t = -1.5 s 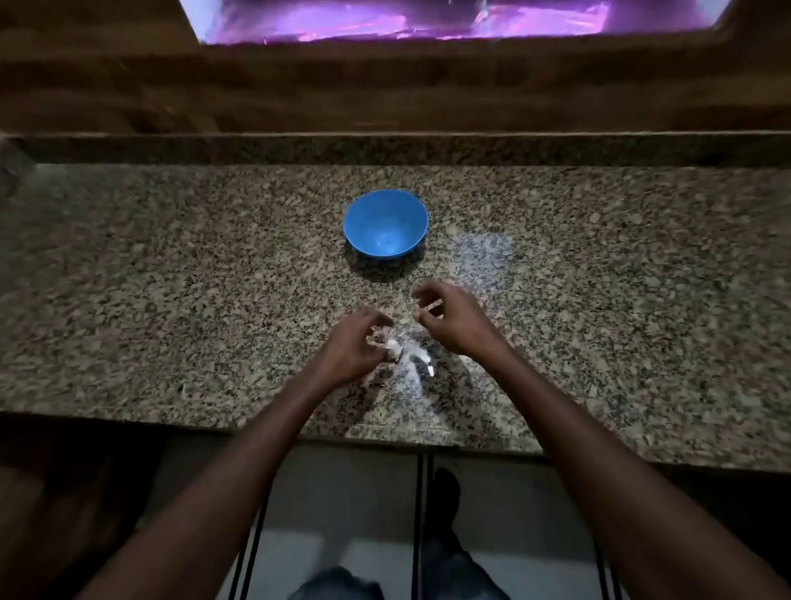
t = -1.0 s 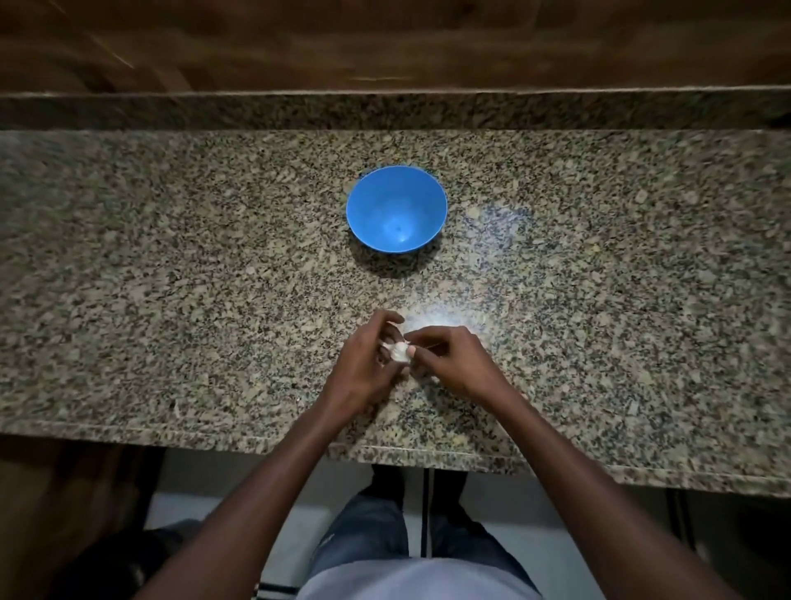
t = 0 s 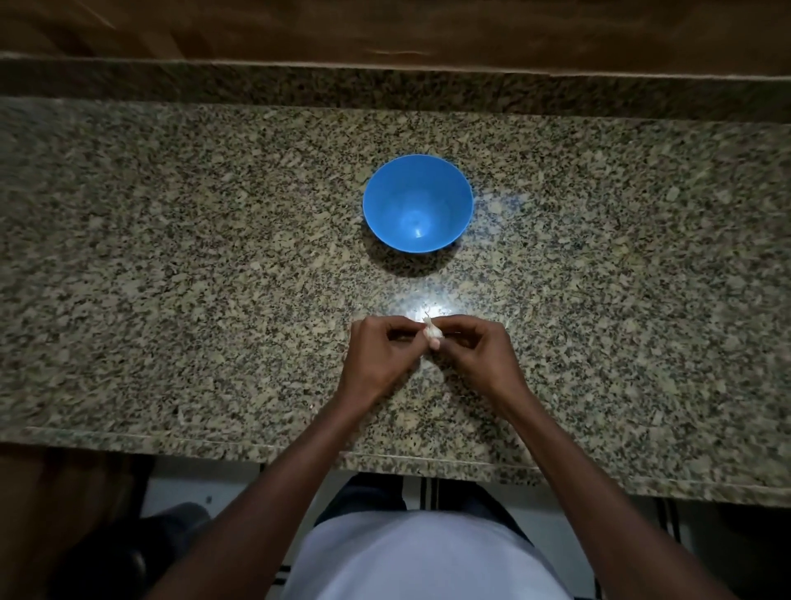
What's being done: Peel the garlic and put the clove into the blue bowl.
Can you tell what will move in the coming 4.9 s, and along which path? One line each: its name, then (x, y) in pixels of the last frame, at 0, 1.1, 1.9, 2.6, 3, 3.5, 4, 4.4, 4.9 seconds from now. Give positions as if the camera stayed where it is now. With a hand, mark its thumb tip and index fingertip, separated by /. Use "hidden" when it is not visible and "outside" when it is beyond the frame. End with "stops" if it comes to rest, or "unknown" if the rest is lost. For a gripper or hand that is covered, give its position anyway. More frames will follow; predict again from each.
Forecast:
white garlic bulb: (433, 333) (440, 329) (426, 327) (414, 325) (407, 323) stops
small garlic clove: hidden hidden (425, 343) (459, 343) (453, 343) (446, 343) (438, 343) (433, 349) (437, 341)
left hand: (434, 334)/(424, 322) (407, 340)/(408, 334) (419, 351)/(415, 346) (420, 330)/(415, 306) (411, 350)/(383, 319) (413, 352)/(380, 313) (429, 341)/(437, 330) (416, 340)/(425, 339) (431, 347)/(440, 349)
right hand: (430, 341)/(432, 323) (440, 332)/(442, 321) (431, 350)/(428, 338) (469, 340)/(462, 340) (465, 347)/(461, 348) (459, 348)/(460, 352) (443, 346)/(437, 338) (439, 344)/(440, 352) (449, 336)/(444, 335)

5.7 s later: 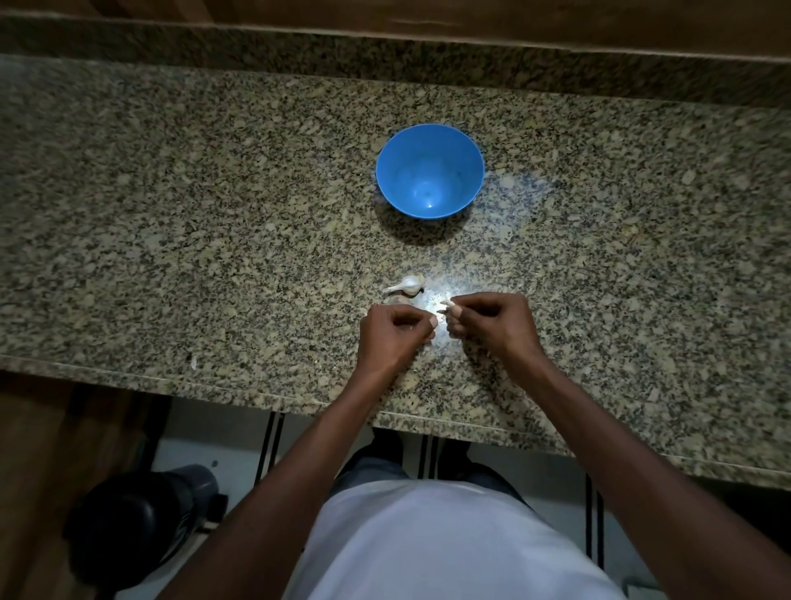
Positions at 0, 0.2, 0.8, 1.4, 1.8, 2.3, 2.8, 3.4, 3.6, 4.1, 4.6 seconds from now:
left hand: (435, 321)/(433, 319) (430, 328)/(428, 306) (444, 306)/(440, 306) (440, 310)/(436, 297) (435, 300)/(432, 298) (435, 303)/(433, 306) (436, 313)/(433, 307) (441, 310)/(438, 308) (441, 308)/(436, 308) (441, 309)/(442, 302) (438, 317)/(436, 310)

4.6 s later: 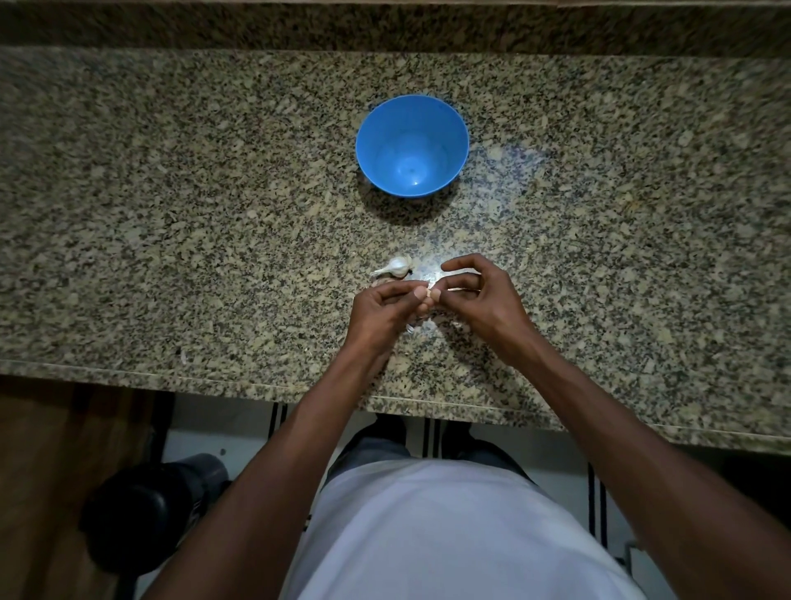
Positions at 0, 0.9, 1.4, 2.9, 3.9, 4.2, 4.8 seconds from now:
small garlic clove: (428, 293) (434, 288) (440, 284) (445, 284) (417, 320) (410, 314) hidden
left hand: (426, 298)/(425, 291) (431, 294)/(425, 285) (441, 286)/(436, 277) (418, 292)/(417, 291) (367, 314)/(375, 300) (365, 319)/(370, 295) (379, 338)/(380, 300)
right hand: (433, 294)/(444, 270) (440, 290)/(441, 281) (444, 288)/(444, 279) (451, 287)/(448, 281) (430, 337)/(412, 316) (487, 328)/(475, 319) (403, 342)/(404, 321)

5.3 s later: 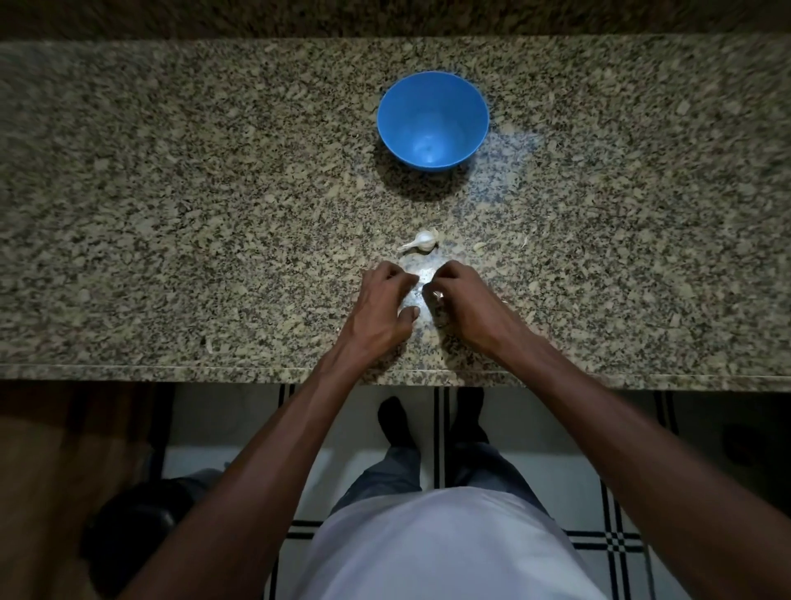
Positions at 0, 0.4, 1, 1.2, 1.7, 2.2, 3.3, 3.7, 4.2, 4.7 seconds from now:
papery garlic skin scraps: hidden hidden hidden (446, 289) (305, 294) (27, 538) outside hidden hidden hidden
left hand: (415, 306)/(412, 275) (422, 304)/(423, 284) (399, 311)/(415, 302) (398, 299)/(411, 297) (299, 321)/(289, 318) (60, 578)/(57, 567) outside outside (133, 570)/(138, 557) (117, 566)/(128, 560)
right hand: (439, 307)/(430, 295) (444, 305)/(442, 307) (448, 307)/(443, 315) (447, 291)/(445, 290) (310, 294)/(310, 301) (56, 527)/(48, 535) outside (109, 579)/(104, 584) (134, 558)/(132, 542) (132, 530)/(133, 524)

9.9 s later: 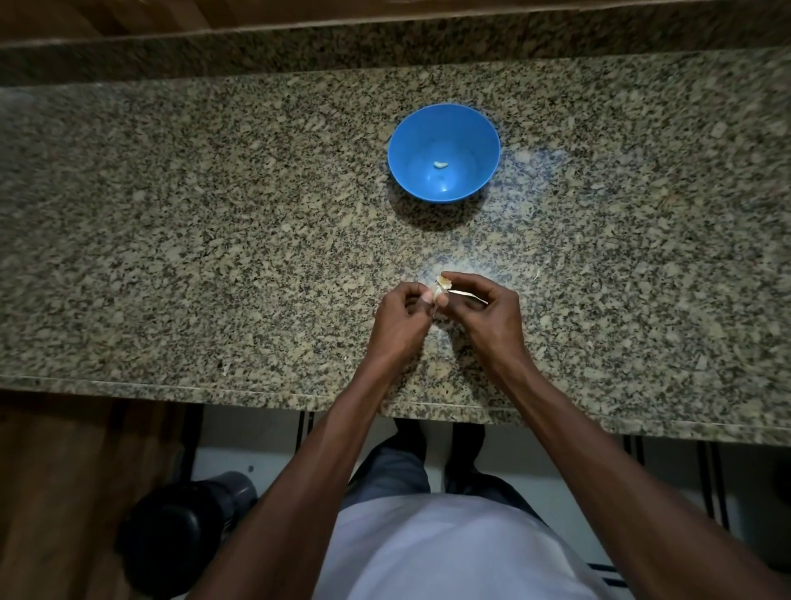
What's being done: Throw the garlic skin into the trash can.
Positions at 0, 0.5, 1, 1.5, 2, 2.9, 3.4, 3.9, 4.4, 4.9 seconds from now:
white garlic bulb: (442, 287) (445, 289) (429, 283) (431, 273) stops
small garlic clove: hidden hidden (420, 291) (405, 288) (455, 307) (452, 305) (450, 303) (443, 303) (442, 306) (466, 301)
left hand: (433, 293)/(432, 294) (438, 291)/(436, 291) (429, 291)/(424, 293) (409, 295)/(407, 285) (449, 311)/(448, 302) (414, 313)/(410, 295) (448, 305)/(447, 293) (440, 304)/(437, 293) (426, 302)/(432, 295) (408, 306)/(416, 291)
right hand: (437, 299)/(447, 273) (440, 298)/(449, 274) (425, 290)/(429, 265) (440, 272)/(435, 249) (463, 311)/(460, 307) (448, 321)/(456, 319) (454, 305)/(456, 301) (451, 302)/(452, 299) (448, 305)/(449, 302) (470, 297)/(469, 291)

